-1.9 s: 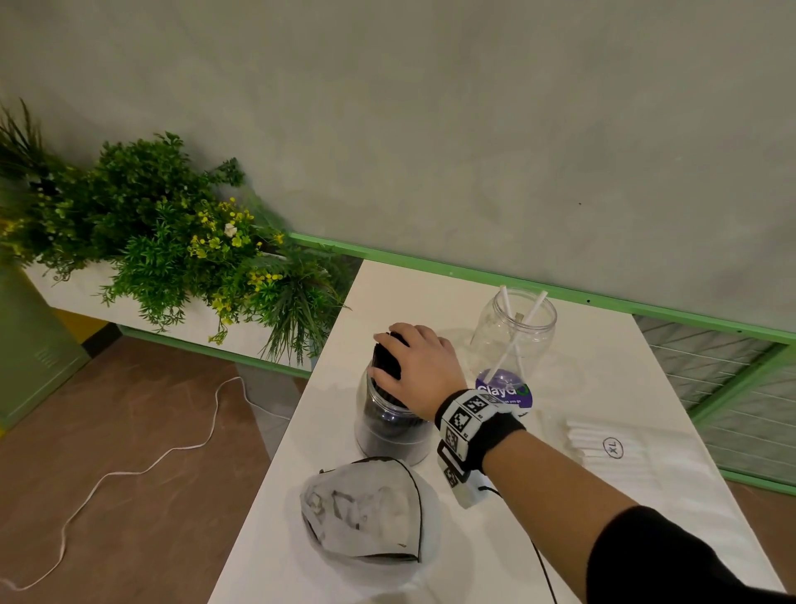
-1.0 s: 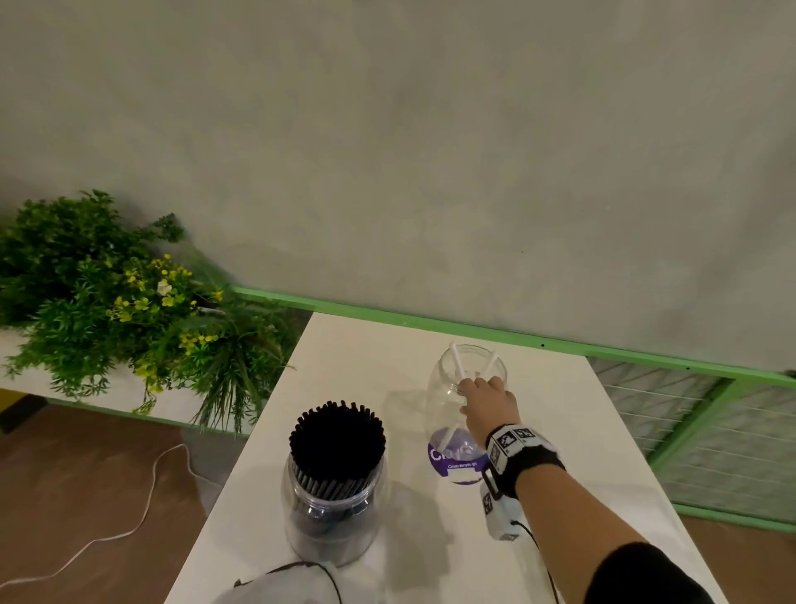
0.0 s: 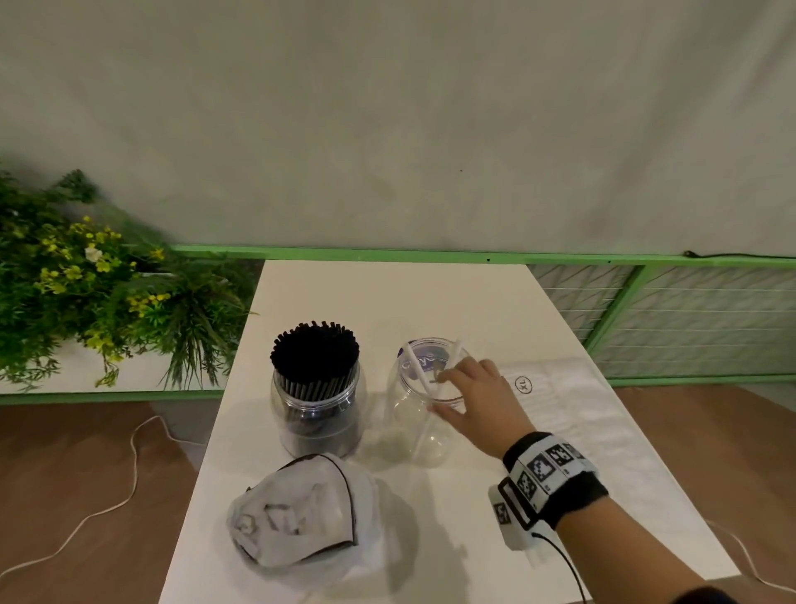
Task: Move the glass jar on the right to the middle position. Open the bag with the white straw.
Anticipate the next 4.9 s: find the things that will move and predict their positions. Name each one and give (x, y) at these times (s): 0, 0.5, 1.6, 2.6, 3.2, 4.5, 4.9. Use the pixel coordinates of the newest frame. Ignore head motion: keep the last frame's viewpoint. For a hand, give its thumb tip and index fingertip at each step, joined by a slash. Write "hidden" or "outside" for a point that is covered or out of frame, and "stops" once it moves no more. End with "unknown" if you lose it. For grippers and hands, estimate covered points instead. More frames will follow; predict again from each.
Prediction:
single white straw: hidden (426, 384) hidden (440, 362) stops
translucent plastic zip bag: (597, 436) (597, 436) (597, 436) (597, 436) hidden hidden (617, 420)
bunch of white straws: (526, 400) (526, 400) (526, 400) (526, 400) hidden hidden (587, 420)

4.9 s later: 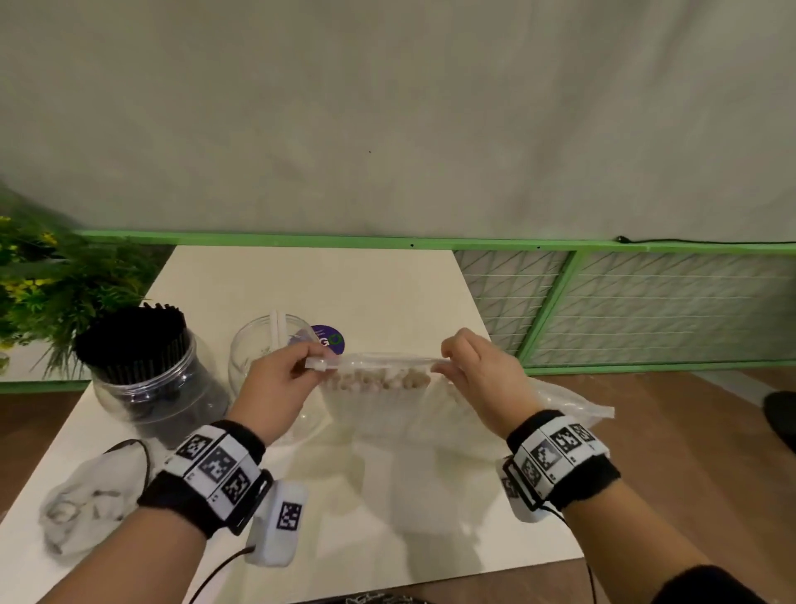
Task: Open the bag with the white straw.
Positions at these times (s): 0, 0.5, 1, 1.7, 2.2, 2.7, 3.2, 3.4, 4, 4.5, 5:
translucent plastic zip bag: (423, 401) (367, 393) (370, 368) (361, 374) (353, 375) (346, 383) (331, 385) (346, 373) (317, 382) (337, 385) (335, 385)
bunch of white straws: (392, 401) (365, 403) (377, 381) (366, 385) (355, 387) (342, 398) (302, 408) (290, 411) (313, 402) (329, 405) (331, 405)
left hand: (326, 370)/(336, 363) (258, 341)/(262, 351) (250, 367)/(248, 370) (223, 356)/(226, 360) (205, 339)/(209, 341) (207, 345)/(210, 349) (212, 340)/(219, 346) (208, 344)/(218, 348) (184, 346)/(192, 353) (182, 346)/(194, 351) (183, 346)/(187, 338)
right hand: (433, 363)/(447, 356) (456, 340)/(458, 333) (428, 269)/(424, 273) (446, 294)/(447, 286) (473, 284)/(459, 288) (468, 302)/(458, 305) (265, 332)/(261, 315) (218, 339)/(217, 341) (409, 311)/(402, 314) (479, 305)/(470, 304) (480, 303)/(473, 303)

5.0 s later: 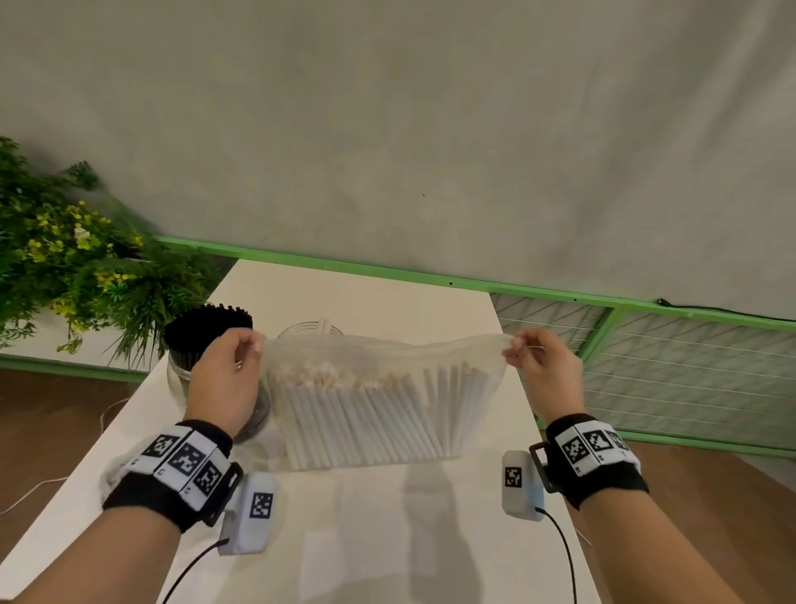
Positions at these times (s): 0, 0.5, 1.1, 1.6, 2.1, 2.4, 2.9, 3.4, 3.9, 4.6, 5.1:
translucent plastic zip bag: (382, 399) (414, 407) (420, 364) (403, 376) (401, 409) (397, 407) (406, 398) (406, 384) (413, 396) (420, 392) (429, 397)
bunch of white straws: (376, 416) (405, 423) (400, 392) (408, 392) (407, 428) (406, 428) (411, 434) (409, 426) (408, 438) (410, 439) (413, 447)
left hand: (258, 343)/(261, 338) (361, 414)/(393, 347) (378, 372)/(371, 365) (375, 398)/(371, 372) (365, 404)/(354, 392) (345, 392)/(351, 383) (336, 378)/(352, 376) (324, 368)/(332, 372) (323, 378)/(331, 381) (332, 378)/(335, 382) (340, 377)/(343, 382)
right hand: (522, 341)/(516, 341) (520, 347)/(512, 340) (518, 385)/(555, 376) (458, 417)/(459, 389) (456, 437)/(460, 407) (463, 417)/(470, 392) (498, 359)/(485, 359) (508, 351)/(497, 347) (514, 360)/(502, 360) (524, 357)/(514, 360) (542, 356)/(547, 344)

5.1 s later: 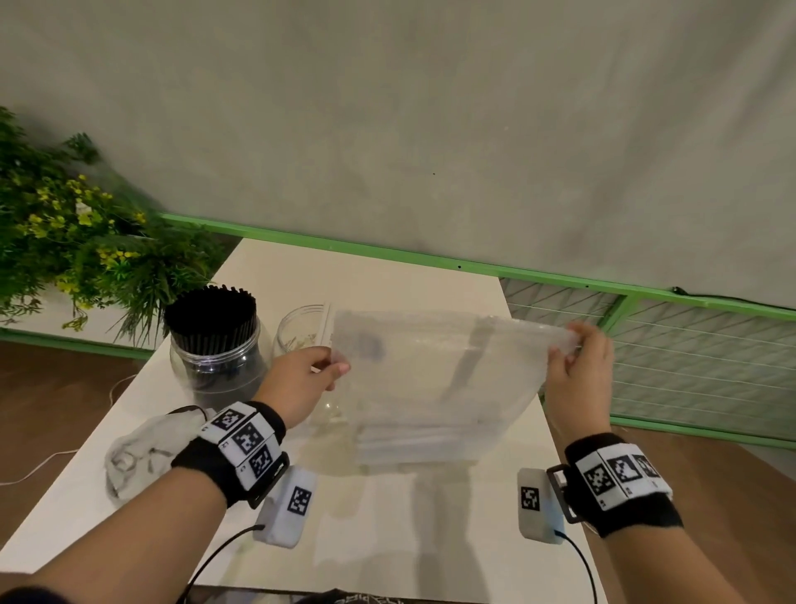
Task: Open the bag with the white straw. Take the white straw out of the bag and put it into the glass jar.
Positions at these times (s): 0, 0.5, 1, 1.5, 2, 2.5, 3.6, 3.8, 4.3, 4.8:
translucent plastic zip bag: (438, 386) (433, 395) (437, 386) (437, 367) (439, 358) (423, 349) (255, 328) (172, 312) (185, 419) (192, 412)
bunch of white straws: (420, 437) (427, 439) (436, 434) (434, 423) (427, 402) (407, 399) (227, 361) (131, 343) (162, 419) (168, 411)
left hand: (345, 363)/(348, 369) (380, 363)/(384, 368) (321, 409)/(329, 392) (368, 419)/(360, 374) (353, 371)/(346, 379) (335, 367)/(306, 332) (181, 287)/(182, 259) (83, 263)/(84, 230) (112, 426)/(128, 357) (136, 366)/(141, 350)
right hand: (558, 347)/(563, 334) (451, 388)/(454, 368) (492, 380)/(472, 373) (482, 358)/(485, 365) (508, 341)/(498, 348) (494, 332)/(481, 348) (286, 352)/(289, 311) (199, 350)/(211, 305) (256, 439)/(237, 436) (247, 431)/(231, 437)

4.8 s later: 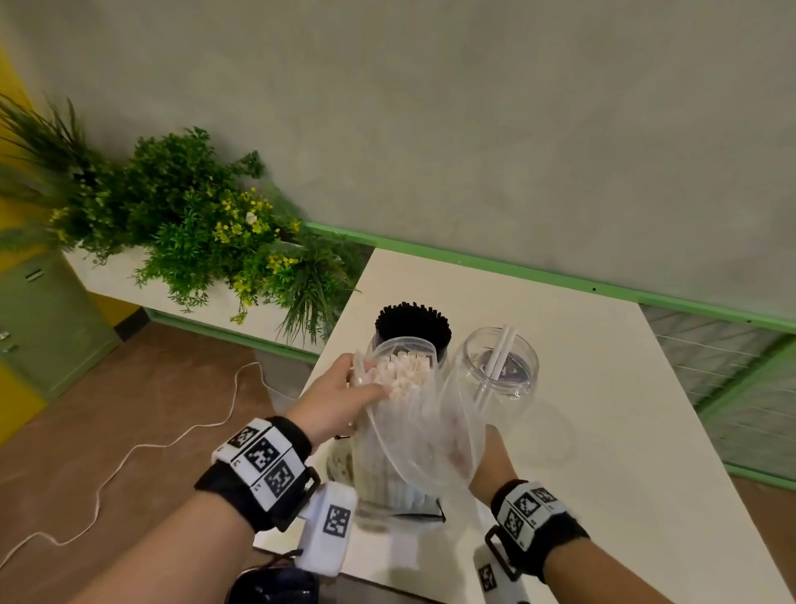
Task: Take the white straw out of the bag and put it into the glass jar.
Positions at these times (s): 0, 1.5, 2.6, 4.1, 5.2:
translucent plastic zip bag: (417, 427) (409, 431) (432, 443) (402, 478) (383, 483)
bunch of white straws: (396, 423) (392, 427) (416, 429) (405, 432) (398, 424)
left hand: (387, 382)/(380, 365) (402, 386)/(397, 332) (427, 437)/(423, 363) (392, 375)/(395, 393) (330, 421)/(351, 429)
right hand: (447, 449)/(448, 455) (424, 446)/(433, 436) (455, 426)/(466, 360) (408, 486)/(436, 408) (412, 477)/(440, 412)

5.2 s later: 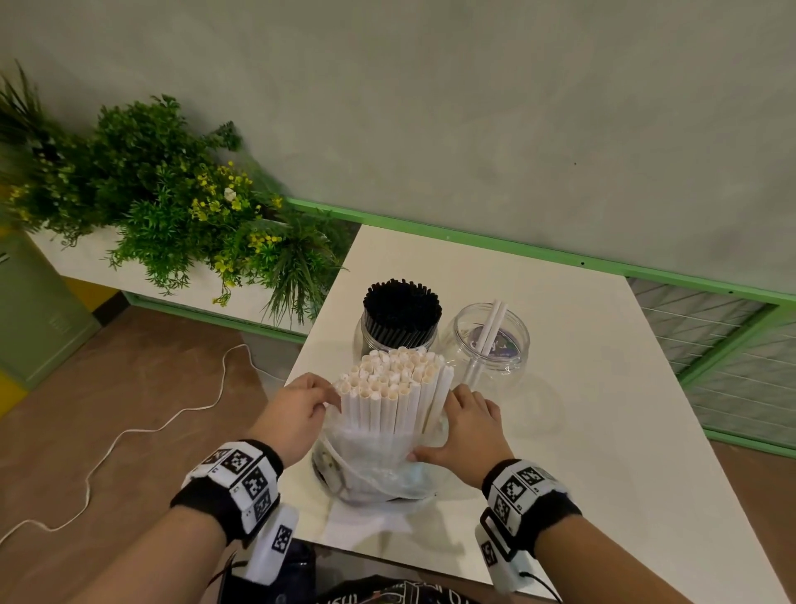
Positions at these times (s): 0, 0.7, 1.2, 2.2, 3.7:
translucent plastic zip bag: (376, 461) (380, 472) (396, 477) (409, 493) (416, 484)
bunch of white straws: (389, 402) (400, 411) (414, 428) (413, 434) (418, 436)
left hand: (320, 402)/(341, 409) (431, 389)/(418, 318) (451, 424)/(464, 374) (442, 392)/(439, 387) (442, 400)/(438, 393)
right hand: (405, 455)/(431, 389) (407, 462)/(432, 413) (415, 449)/(434, 424) (456, 545)/(433, 531) (447, 516)/(458, 428)

